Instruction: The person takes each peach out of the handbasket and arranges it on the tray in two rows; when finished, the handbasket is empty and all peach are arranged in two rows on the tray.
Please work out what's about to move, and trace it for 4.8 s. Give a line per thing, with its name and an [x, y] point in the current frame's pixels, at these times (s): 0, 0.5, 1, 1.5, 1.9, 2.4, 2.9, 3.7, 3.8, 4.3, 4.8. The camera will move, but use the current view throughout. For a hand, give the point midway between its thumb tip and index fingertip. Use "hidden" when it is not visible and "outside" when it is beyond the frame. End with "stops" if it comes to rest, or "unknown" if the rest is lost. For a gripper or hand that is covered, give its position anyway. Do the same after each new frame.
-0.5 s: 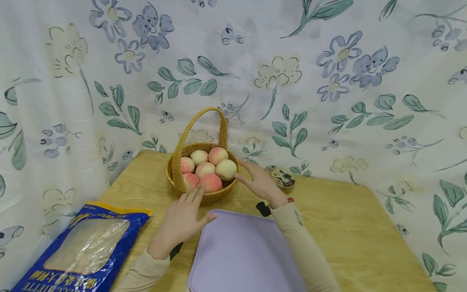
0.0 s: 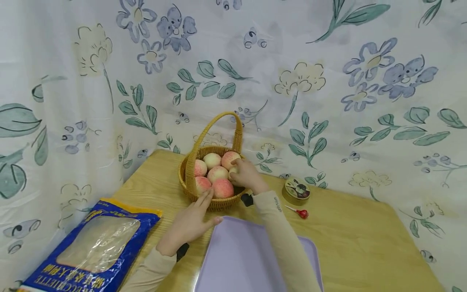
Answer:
pink and cream peach: [234, 173] [234, 174] [234, 177] [242, 172] [247, 209] [230, 229] stops
pink and cream peach: [223, 189] [223, 189] [223, 189] [223, 189] [223, 189] [223, 189] [223, 189] [223, 189] [222, 188] [222, 185] [238, 179]
right hand: [226, 168] [225, 170] [225, 181] [232, 171] [236, 210] [222, 227] [233, 204] [215, 180] [212, 182] [212, 187] [231, 172]

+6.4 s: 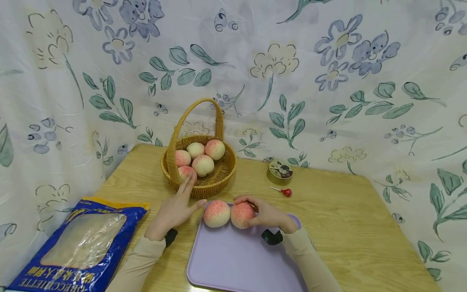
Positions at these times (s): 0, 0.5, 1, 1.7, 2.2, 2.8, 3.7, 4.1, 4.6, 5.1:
pink and cream peach: [215, 149] [215, 149] [215, 149] [215, 149] [215, 149] [215, 149] [215, 153] [216, 167] [219, 162] [258, 170]
right hand: [235, 215] [239, 215] [236, 213] [237, 214] [241, 198] [222, 148] [202, 154] [201, 164] [206, 157] [245, 162]

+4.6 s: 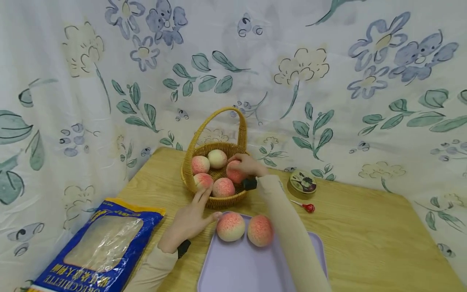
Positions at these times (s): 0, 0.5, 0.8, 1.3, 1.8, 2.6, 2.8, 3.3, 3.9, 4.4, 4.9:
pink and cream peach: [236, 171] [278, 183] [296, 213] [291, 235] [290, 237] [287, 242] stops
pink and cream peach: [223, 188] [223, 188] [223, 188] [223, 188] [223, 188] [223, 188] [228, 202] [225, 195] [306, 198] [322, 232] [315, 244]
left hand: [212, 198] [215, 201] [216, 202] [216, 202] [216, 206] stops
right hand: [224, 164] [265, 173] [282, 202] [277, 221] [277, 220] [230, 175] [217, 183] [213, 187] [293, 188] [309, 224] [300, 239]

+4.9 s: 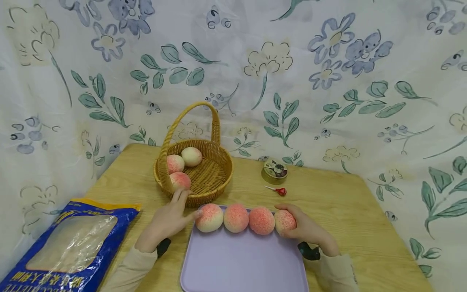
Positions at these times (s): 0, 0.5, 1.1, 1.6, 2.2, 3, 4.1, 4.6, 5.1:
pink and cream peach: [180, 182] [180, 182] [180, 182] [179, 180] [181, 179] [191, 167] [217, 242] [205, 247] [208, 246]
right hand: [274, 221] [269, 190] [192, 163] [168, 179] [171, 175] [183, 161] [206, 246] [194, 251] [205, 228]

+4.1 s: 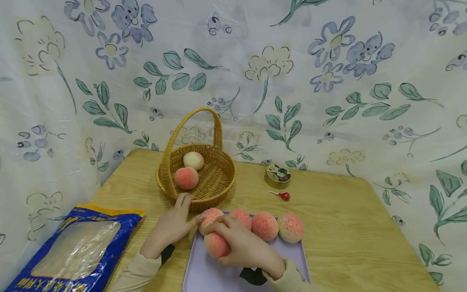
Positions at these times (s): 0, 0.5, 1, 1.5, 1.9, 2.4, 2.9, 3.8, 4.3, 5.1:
pink and cream peach: [217, 243] [205, 249] [209, 248] stops
pink and cream peach: [186, 178] [186, 178] [186, 178] [186, 178] [186, 179] [186, 179] [191, 167] [248, 215] [241, 244] [241, 245]
right hand: [206, 246] [194, 252] [205, 228] [191, 167] [173, 170] [176, 180] [185, 166] [240, 214] [233, 244] [231, 224]

